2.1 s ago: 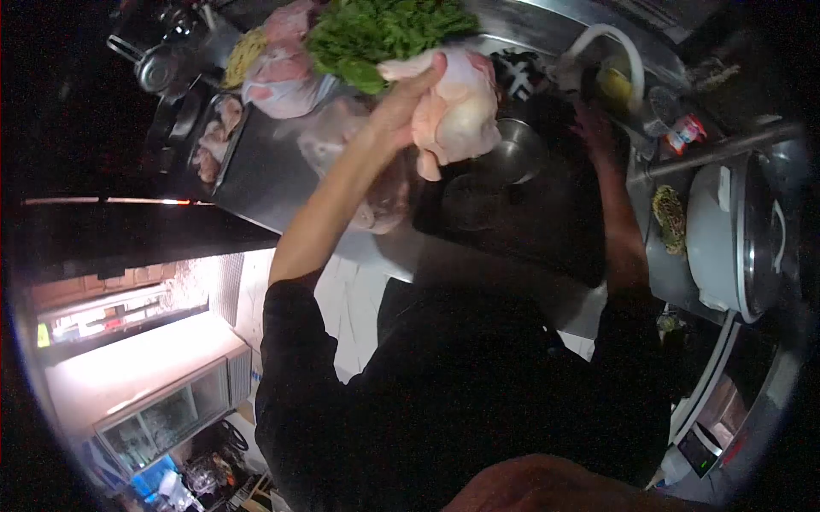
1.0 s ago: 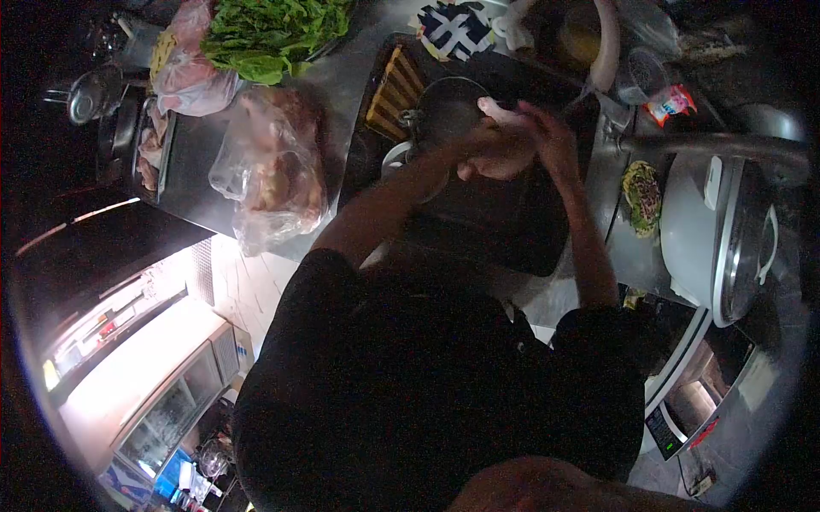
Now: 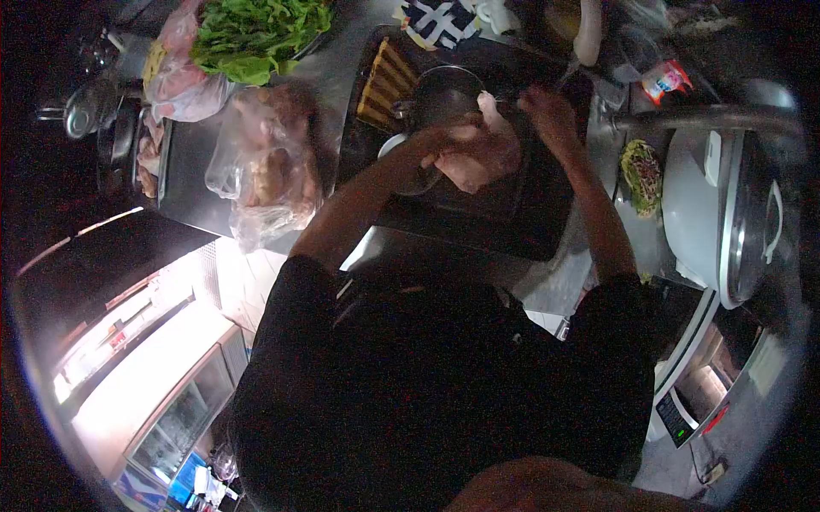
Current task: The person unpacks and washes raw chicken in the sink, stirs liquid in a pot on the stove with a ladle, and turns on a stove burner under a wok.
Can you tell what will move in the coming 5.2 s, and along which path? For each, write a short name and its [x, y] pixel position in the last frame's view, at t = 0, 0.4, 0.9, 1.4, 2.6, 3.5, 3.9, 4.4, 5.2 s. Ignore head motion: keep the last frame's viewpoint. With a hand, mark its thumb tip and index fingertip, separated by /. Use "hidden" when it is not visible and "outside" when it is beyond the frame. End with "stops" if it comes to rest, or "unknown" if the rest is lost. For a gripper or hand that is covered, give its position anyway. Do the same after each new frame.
left hand: [482, 131]/[486, 128] [493, 133]/[499, 130] [493, 135]/[500, 130] [497, 139]/[507, 133] [491, 139]/[501, 135] [491, 130]/[497, 138] [494, 124]/[502, 135] stops
right hand: [521, 101]/[523, 97] [513, 110]/[512, 101] [534, 99]/[538, 93] [524, 112]/[525, 105] [520, 109]/[519, 102] [524, 107]/[524, 100] [532, 106]/[531, 92] [524, 111]/[522, 97] [541, 99]/[538, 88]

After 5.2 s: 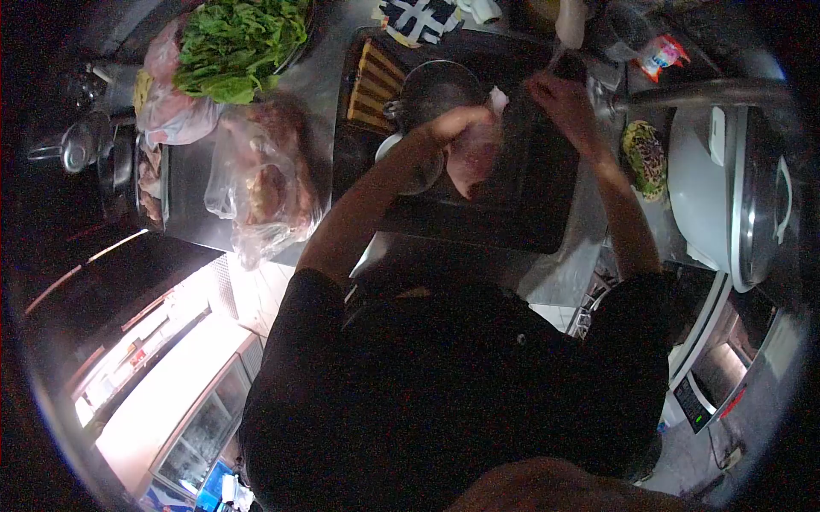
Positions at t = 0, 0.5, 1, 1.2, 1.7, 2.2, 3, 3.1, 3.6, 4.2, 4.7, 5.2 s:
raw chicken leg quarter: [473, 152] [516, 110] [515, 88] [522, 97] [524, 115] [513, 96] [514, 120] [513, 109] [496, 113] [479, 126] [480, 163] [134, 177]
left hand: [486, 117]/[496, 126] [527, 89]/[519, 79] [519, 96]/[506, 90] [509, 75]/[496, 78] [499, 76]/[487, 83] [524, 99]/[508, 76] [502, 98]/[495, 94] [504, 97]/[498, 92] [494, 105]/[490, 102] [486, 114]/[485, 96] [459, 193]/[462, 154] [128, 188]/[126, 176]
right hand: [531, 88]/[526, 76] [534, 96]/[529, 85] [540, 97]/[531, 86] [524, 118]/[530, 103] [530, 126]/[538, 106] [521, 104]/[519, 80] [528, 122]/[529, 112] [529, 116]/[531, 112] [504, 142]/[507, 134] [460, 147]/[462, 138] [479, 166]/[480, 155] [253, 196]/[268, 180]

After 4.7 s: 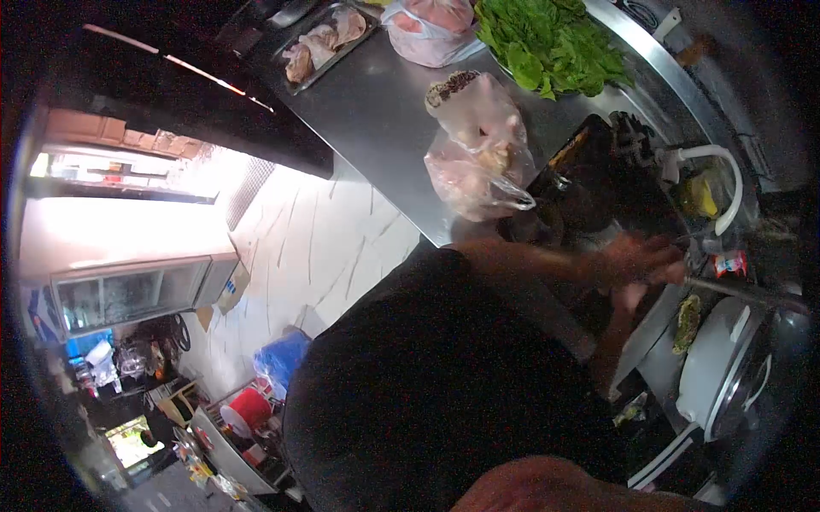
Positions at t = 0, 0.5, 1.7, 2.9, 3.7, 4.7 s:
raw chicken leg quarter: [647, 262] [400, 18] [327, 34] stops
raw chicken leg quarter: hidden hidden hidden [485, 119] [523, 130] [655, 244]
left hand: [646, 271]/[661, 252] [397, 21]/[397, 12] [469, 122]/[467, 90] [465, 40]/[464, 45] [443, 49]/[455, 48] [640, 230]/[646, 221]
right hand: [627, 264]/[625, 258] [509, 156]/[514, 156] [491, 121]/[492, 116] [469, 103]/[484, 100] [574, 102]/[563, 99] [687, 244]/[683, 235]

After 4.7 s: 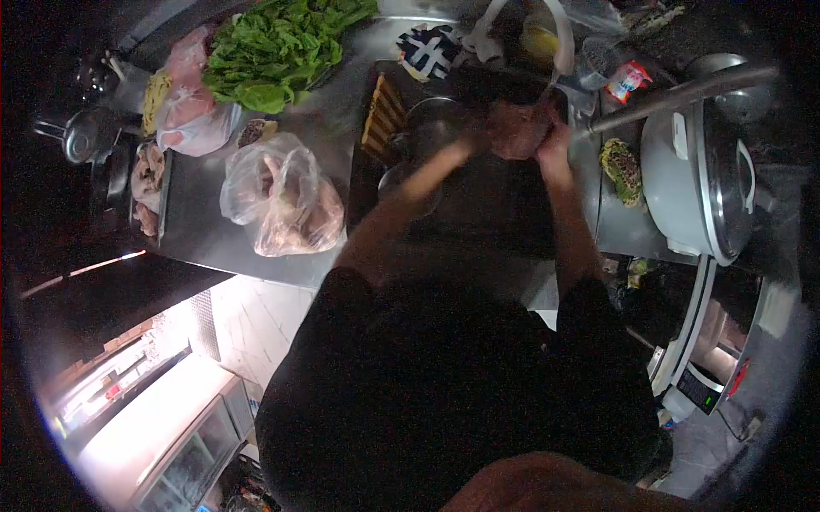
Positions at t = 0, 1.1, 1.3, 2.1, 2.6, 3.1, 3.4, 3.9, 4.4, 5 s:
raw chicken leg quarter: [518, 131] [515, 117] [521, 117] [509, 118] [508, 129] [522, 139] [526, 140] [523, 165] [500, 132] [518, 134]
left hand: [493, 128]/[494, 114] [524, 132]/[520, 125] [525, 135]/[522, 129] [527, 127]/[524, 121] [514, 135]/[505, 129] [511, 121]/[504, 121] [507, 111]/[511, 123] [530, 133]/[525, 133] [519, 137]/[519, 127] [518, 126]/[519, 122]
right hand: [551, 105]/[541, 99] [563, 119]/[542, 117] [566, 117]/[543, 108] [533, 96]/[526, 104] [511, 127]/[513, 117] [528, 133]/[523, 129] [525, 135]/[526, 130] [538, 168]/[541, 160] [518, 121]/[504, 119] [543, 134]/[529, 132]

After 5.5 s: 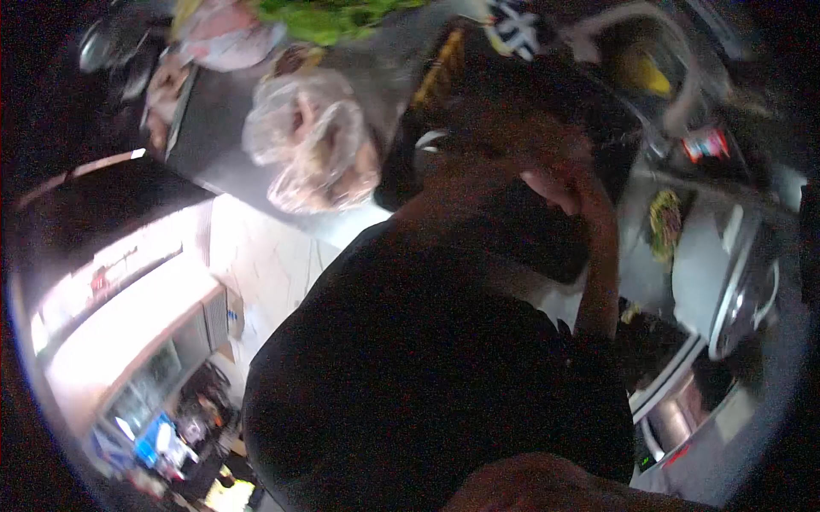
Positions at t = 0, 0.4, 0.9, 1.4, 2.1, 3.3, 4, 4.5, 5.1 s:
raw chicken leg quarter: [553, 164] [529, 180] [529, 199] [527, 245] [133, 125] [148, 119] stops
raw chicken leg quarter: hidden hidden hidden hidden hidden [262, 137] [258, 145] [251, 128] [466, 125]
clear plastic bag of chicken: [311, 141] [311, 141] [311, 141] [311, 141] [311, 141] [301, 140] [290, 147] [303, 149] [302, 132]
left hand: [561, 144]/[560, 133] [541, 143]/[538, 130] [503, 187]/[499, 169] [502, 246]/[508, 206] [133, 117]/[125, 113] [234, 157]/[217, 113] [228, 178]/[211, 133] [231, 151]/[206, 111] [238, 151]/[234, 111]
right hand: [581, 166]/[577, 160] [535, 180]/[544, 167] [517, 213]/[527, 196] [574, 245]/[555, 248] [461, 156]/[484, 147] [282, 122]/[272, 95] [249, 180]/[241, 165] [236, 101]/[236, 85] [553, 104]/[563, 79]

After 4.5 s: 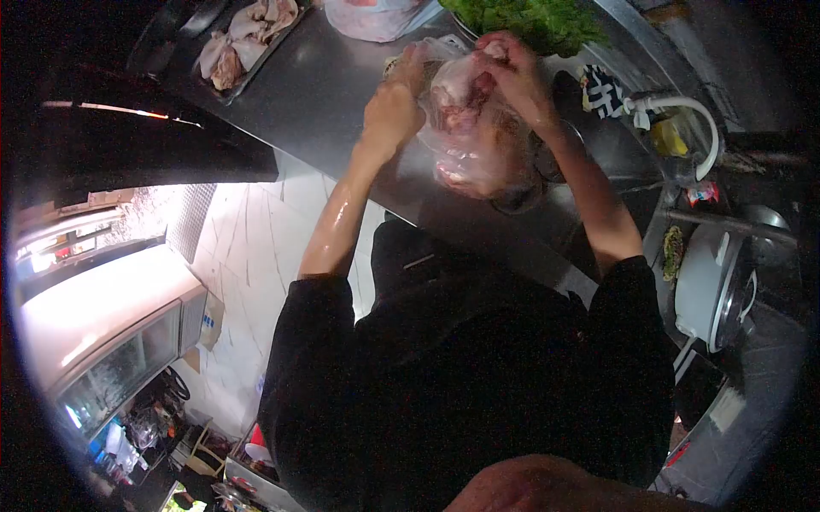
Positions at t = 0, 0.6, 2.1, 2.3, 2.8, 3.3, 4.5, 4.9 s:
raw chicken leg quarter: [461, 90] [633, 155] [626, 188] [625, 187] [622, 204] [625, 193] [614, 193] [612, 195]
clear plastic bag of chicken: [474, 132] [466, 118] [458, 122] stops
left hand: [416, 101]/[421, 48] [428, 104]/[439, 66] [632, 182]/[629, 173] [634, 191]/[632, 180] [641, 191]/[638, 182] [629, 180]/[625, 171] [626, 199]/[625, 188] [627, 199]/[619, 188]
right hand: [477, 59]/[479, 47] [684, 156]/[684, 145] [631, 178]/[626, 177] [641, 188]/[629, 184] [630, 193]/[627, 199] [621, 183]/[635, 173] [633, 194]/[628, 196] [632, 200]/[628, 200]

